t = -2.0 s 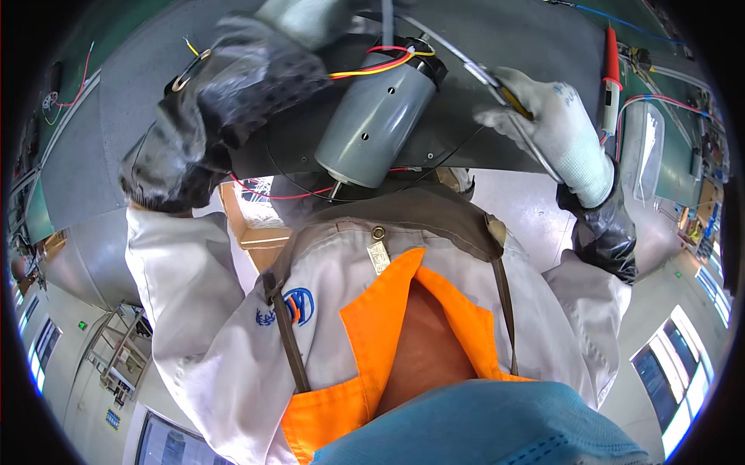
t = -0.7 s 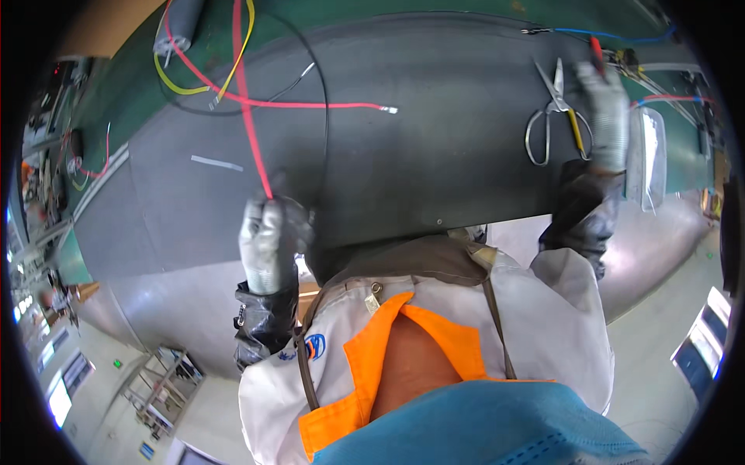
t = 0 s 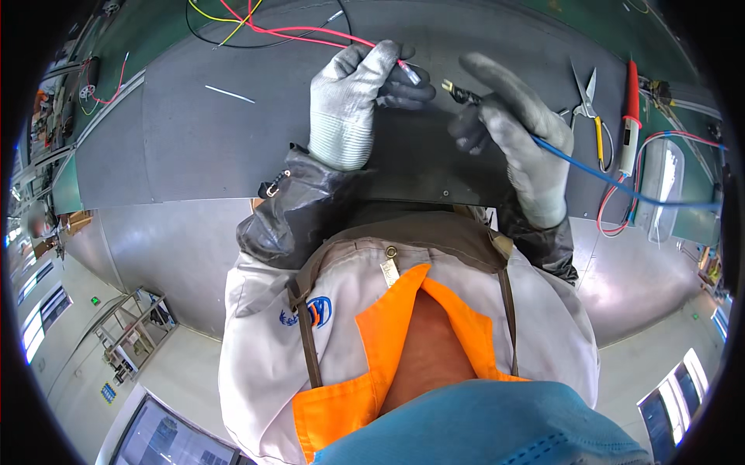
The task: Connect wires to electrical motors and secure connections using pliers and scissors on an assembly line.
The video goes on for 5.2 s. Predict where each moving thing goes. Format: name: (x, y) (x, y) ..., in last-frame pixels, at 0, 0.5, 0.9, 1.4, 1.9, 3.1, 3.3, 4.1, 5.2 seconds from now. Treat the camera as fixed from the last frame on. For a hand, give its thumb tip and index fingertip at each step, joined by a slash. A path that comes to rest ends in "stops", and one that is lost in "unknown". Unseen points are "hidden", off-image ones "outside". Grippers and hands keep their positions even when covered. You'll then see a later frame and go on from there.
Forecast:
red and white test probe: (631, 116) (631, 116) (631, 116) (631, 116) (631, 116) outside outside (635, 94) (628, 95)
blue test lead with black clip: (462, 95) (455, 90) (461, 91) (459, 97) (455, 93) (472, 87) (446, 86) (494, 76) hidden
left hand: (389, 44)/(403, 57) (400, 41)/(412, 53) (405, 46)/(420, 60) (411, 50)/(423, 62) (416, 56)/(421, 58) (376, 56)/(390, 54) (337, 53)/(356, 55) (401, 24)/(403, 51) (267, 89)/(262, 45)
right hand: (475, 120)/(455, 88) (462, 110)/(468, 56) (466, 114)/(479, 62) (466, 115)/(475, 66) (460, 109)/(468, 58) outside outside (537, 97)/(513, 66) outside

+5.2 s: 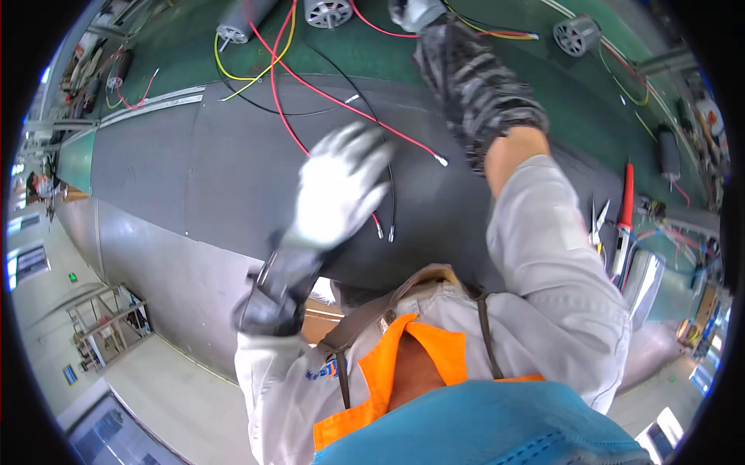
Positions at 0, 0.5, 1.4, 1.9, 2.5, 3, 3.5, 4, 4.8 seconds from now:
gray cylindrical motor with wires: (402, 9) (494, 173) (441, 201) (436, 209) (430, 237) (457, 248) (458, 262) (462, 265) (469, 265)
white zip tie: hidden hidden hidden hidden hidden (554, 248) (460, 237) (485, 225) (498, 227)
left hand: (375, 190)/(384, 150) (430, 161)/(428, 139) (418, 167)/(426, 176) (472, 158)/(455, 154) (441, 186)/(423, 183) (462, 207)/(435, 217) (448, 213)/(442, 221) (471, 212)/(458, 202) (485, 207)/(480, 196)
right hand: outside (488, 237)/(484, 233) (382, 306)/(385, 299) (626, 271)/(622, 261) (655, 248)/(658, 245) (577, 225)/(569, 217) (474, 269)/(468, 260) (501, 218)/(495, 194) (509, 217)/(507, 180)

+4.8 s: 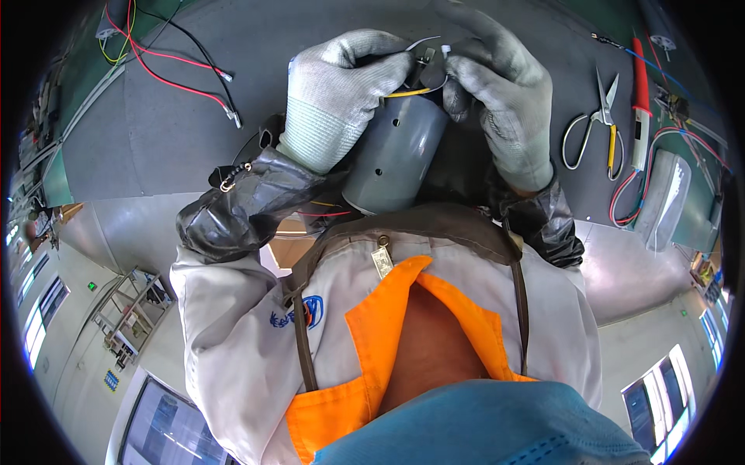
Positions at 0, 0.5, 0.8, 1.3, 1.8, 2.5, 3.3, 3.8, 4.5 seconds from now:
gray cylindrical motor with wires: (398, 145) (404, 150) (413, 157) (426, 148) (416, 155) (428, 159) (399, 155) (380, 98) hidden
scissors with yellow grip: (605, 115) (605, 115) (605, 115) (605, 115) (605, 115) (578, 144) (512, 119) (567, 102) (567, 102)
white zip tie: (435, 85) (441, 83) (425, 63) (439, 44) (444, 106) (483, 43) (437, 53) (405, 52) (370, 53)
left hand: (407, 60)/(401, 50) (416, 66)/(413, 50) (411, 74)/(417, 49) (418, 93)/(408, 77) (404, 100)/(403, 90) (466, 67)/(470, 61) outside/(416, 1) (372, 95)/(334, 36) (277, 110)/(293, 94)
right hand: (442, 63)/(434, 18) (449, 45)/(434, 7) (445, 65)/(432, 44) (466, 22)/(476, 30) (462, 70)/(451, 79) (554, 187)/(584, 161) (499, 161)/(520, 115) (396, 57)/(409, 55) (673, 76)/(661, 60)

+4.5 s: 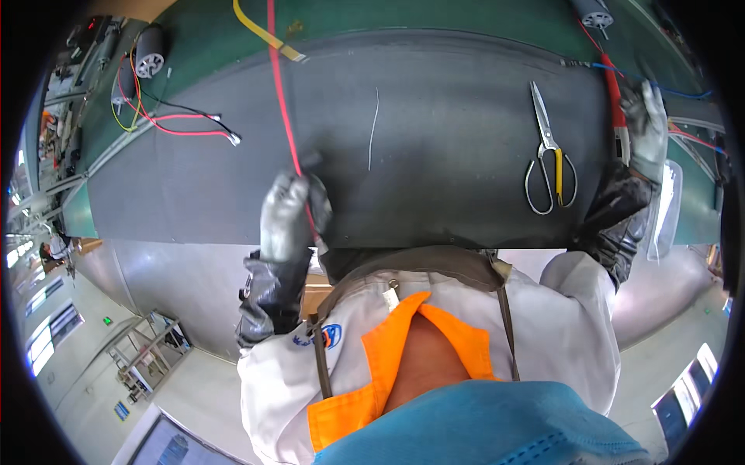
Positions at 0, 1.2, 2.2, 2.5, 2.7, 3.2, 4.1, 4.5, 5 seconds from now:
red and white test probe: (619, 124) (619, 124) (618, 123) (453, 6) outside (571, 72) (620, 133) stops
blue test lead with black clip: (575, 63) (445, 123) (406, 120) (437, 114) (435, 116) (411, 119) (525, 86) (575, 78) (575, 78)
white zip tie: (374, 128) (374, 128) (374, 128) (374, 128) (374, 128) (374, 128) (374, 128) (387, 99) hidden
left hand: (302, 179)/(314, 164) (395, 99)/(409, 101) (344, 108)/(365, 95) (388, 122)/(382, 100) (365, 114)/(377, 95) (359, 116)/(364, 97) outside unknown
right hand: (641, 86)/(629, 74) (444, 154)/(444, 103) (611, 141)/(626, 124) (489, 25)/outside outside (587, 90)/(581, 70) (437, 126)/(433, 101) (399, 150)/(386, 117) (356, 185)/(342, 157)

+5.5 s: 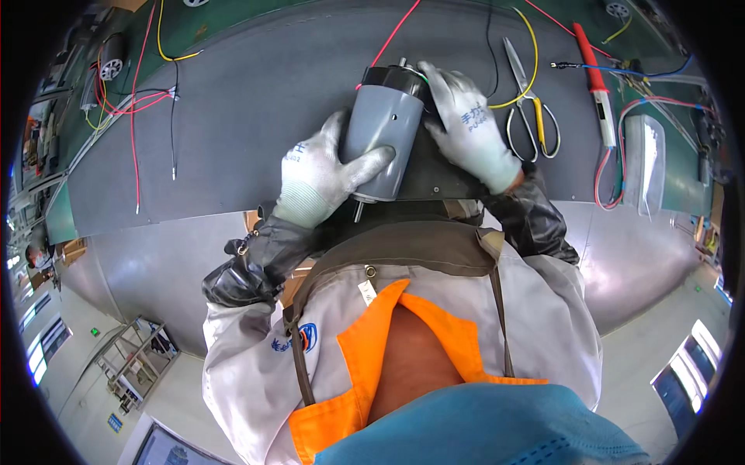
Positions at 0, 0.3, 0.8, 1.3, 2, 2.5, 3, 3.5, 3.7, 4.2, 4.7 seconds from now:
gray cylindrical motor with wires: (383, 134) (383, 144) (346, 113) (342, 144) (380, 156) (347, 164) (349, 169) (370, 174) (378, 178) (391, 165) (401, 162)
white zip tie: hidden hidden hidden hidden hidden (338, 145) (369, 117) (401, 115) (412, 119) (415, 83) (406, 70)
left hand: (387, 155)/(341, 98) (390, 93)/(380, 44) (341, 71)/(312, 94) (310, 93)/(308, 113) (346, 118)/(315, 132) (316, 98)/(316, 129) (332, 109)/(329, 109) (376, 102)/(375, 95) (388, 107)/(390, 93) (371, 112)/(362, 91) (376, 106)/(377, 97)
right hand: (433, 111)/(428, 65) (472, 109)/(472, 98) (253, 230)/(250, 210) (639, 130)/(641, 130) (665, 143)/(668, 133) (385, 161)/(361, 146) (371, 94)/(348, 92) (387, 88)/(363, 78) (406, 98)/(390, 88) (440, 68)/(431, 59) (413, 48)/(398, 54)

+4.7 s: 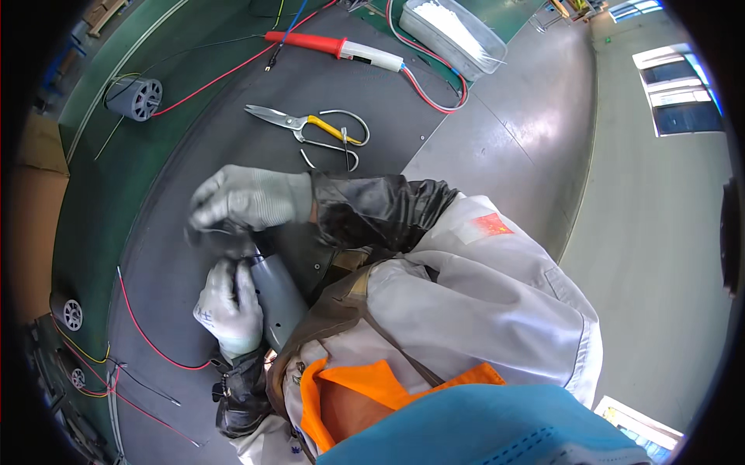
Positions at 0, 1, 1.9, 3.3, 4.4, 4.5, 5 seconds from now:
gray cylindrical motor with wires: (277, 296) (289, 302) (285, 305) (86, 219) hidden hidden hidden
scissors with yellow grip: (298, 123) (329, 176) (298, 209) (318, 106) stops
blue test lead with black clip: (272, 60) (272, 60) (272, 60) (272, 60) (259, 224) stops
white zip tie: (233, 209) (198, 216) (227, 223) (174, 272) hidden hidden hidden
left hand: (235, 269)/(230, 263) (235, 248)/(241, 234) (199, 259)/(185, 236) (145, 345)/(140, 328) (192, 264)/(210, 252) (194, 262)/(210, 253) (201, 255)/(217, 253)
right hand: (203, 224)/(204, 233) (377, 199)/(355, 171) (318, 249)/(295, 198) (337, 40)/(337, 25) (255, 259)/(214, 234) (256, 259)/(214, 235) (254, 261)/(218, 239)

